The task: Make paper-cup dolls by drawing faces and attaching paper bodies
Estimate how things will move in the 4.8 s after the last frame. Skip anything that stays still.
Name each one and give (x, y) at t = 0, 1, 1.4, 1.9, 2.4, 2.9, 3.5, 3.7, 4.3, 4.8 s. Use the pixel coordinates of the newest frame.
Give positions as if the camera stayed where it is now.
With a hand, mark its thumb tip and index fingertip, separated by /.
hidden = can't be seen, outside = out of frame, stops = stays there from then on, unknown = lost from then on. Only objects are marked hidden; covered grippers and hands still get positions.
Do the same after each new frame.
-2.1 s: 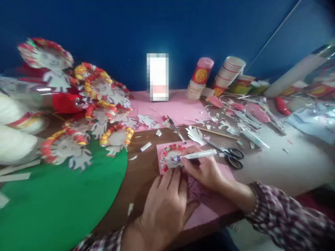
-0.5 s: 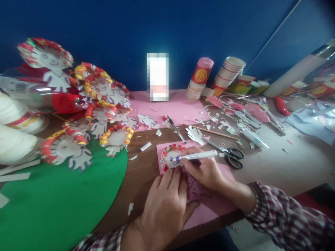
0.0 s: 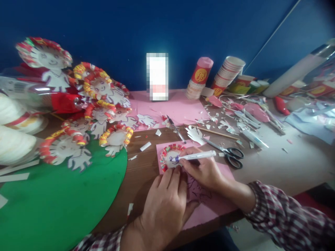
white marker with blue tip: (195, 156) (210, 147) (203, 148) (207, 144) (200, 148) (196, 152) stops
right hand: (183, 159)/(182, 158) (194, 148)/(194, 151) (191, 151)/(189, 152) (193, 147)/(191, 148) (187, 154)/(187, 155) (184, 156)/(183, 158) stops

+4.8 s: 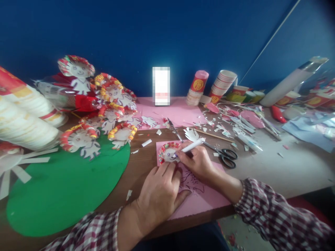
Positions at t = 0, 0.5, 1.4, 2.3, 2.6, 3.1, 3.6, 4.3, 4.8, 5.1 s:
white marker with blue tip: (189, 147) (190, 147) (190, 146) (200, 141) (197, 142) (208, 135) (207, 125) hidden hidden hidden
paper-cup doll head with red curled hair: (170, 153) (170, 153) (170, 153) (172, 153) (171, 153) (174, 153) (173, 156) (177, 158) (164, 155) (154, 150)
left hand: (189, 190)/(180, 173) (189, 190)/(180, 173) (189, 190)/(180, 171) (189, 190)/(181, 171) (189, 189)/(181, 170) (181, 174)/(177, 162) (152, 154)/(152, 156) (168, 153)/(164, 153) (160, 146)/(152, 143) (146, 143)/(142, 141)
right hand: (179, 151)/(178, 153) (178, 150)/(177, 151) (179, 149)/(179, 151) (187, 143)/(186, 146) (185, 145)/(185, 147) (198, 134)/(192, 131) (204, 136)/(200, 118) (203, 136)/(194, 123) (202, 137)/(195, 125) (197, 144)/(194, 126)

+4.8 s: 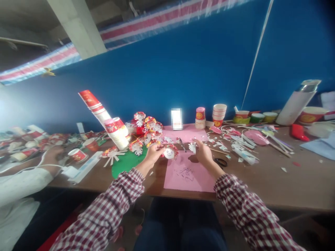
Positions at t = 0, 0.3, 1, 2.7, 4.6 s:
paper-cup doll head with red curled hair: (169, 153) (163, 148) (146, 156) (126, 169) (146, 161)
left hand: (167, 148)/(164, 147) (160, 145)/(159, 144) (138, 149)/(140, 150) (125, 168)/(123, 161) (139, 149)/(140, 147)
right hand: (197, 147)/(192, 140) (194, 152)/(192, 140) (199, 148)/(195, 138) (200, 146)/(201, 142) unknown

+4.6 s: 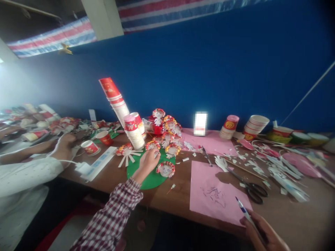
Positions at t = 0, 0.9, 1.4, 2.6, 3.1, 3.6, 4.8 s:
white marker with blue tip: hidden (245, 220) (245, 220) (249, 218) (246, 200) (239, 190) (235, 211)
white paper doll body cutout: (221, 164) (221, 164) (223, 163) (209, 175) (221, 195) (220, 198) (217, 215)
left hand: (159, 154)/(159, 151) (213, 164)/(212, 165) (220, 156)/(220, 156) (204, 170)/(199, 168) (215, 194)/(207, 190) (216, 206)/(209, 195) (214, 210)/(208, 200)

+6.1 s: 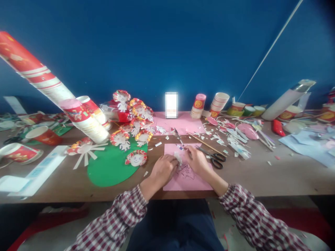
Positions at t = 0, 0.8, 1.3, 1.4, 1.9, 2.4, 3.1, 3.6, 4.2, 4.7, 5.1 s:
white marker with blue tip: (191, 149) (192, 144) (192, 146) (192, 145) (199, 152) (193, 145) stops
left hand: (177, 165)/(179, 165) (178, 164)/(179, 160) stops
right hand: (185, 151)/(183, 148) (186, 145)/(184, 145) (186, 146)/(185, 149) (185, 145)/(184, 149) (193, 150)/(192, 150) (186, 148)/(185, 150) stops

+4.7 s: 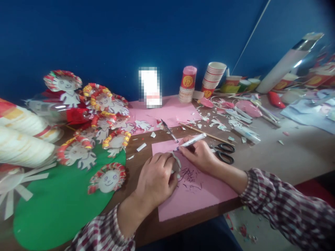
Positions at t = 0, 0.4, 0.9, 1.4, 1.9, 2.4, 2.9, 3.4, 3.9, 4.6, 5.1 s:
right hand: (181, 148)/(180, 148) (182, 148)/(180, 149) (182, 149)/(181, 151) (183, 149)/(181, 152) (183, 150)/(181, 153) (183, 151)/(182, 152) (184, 151)/(184, 153) stops

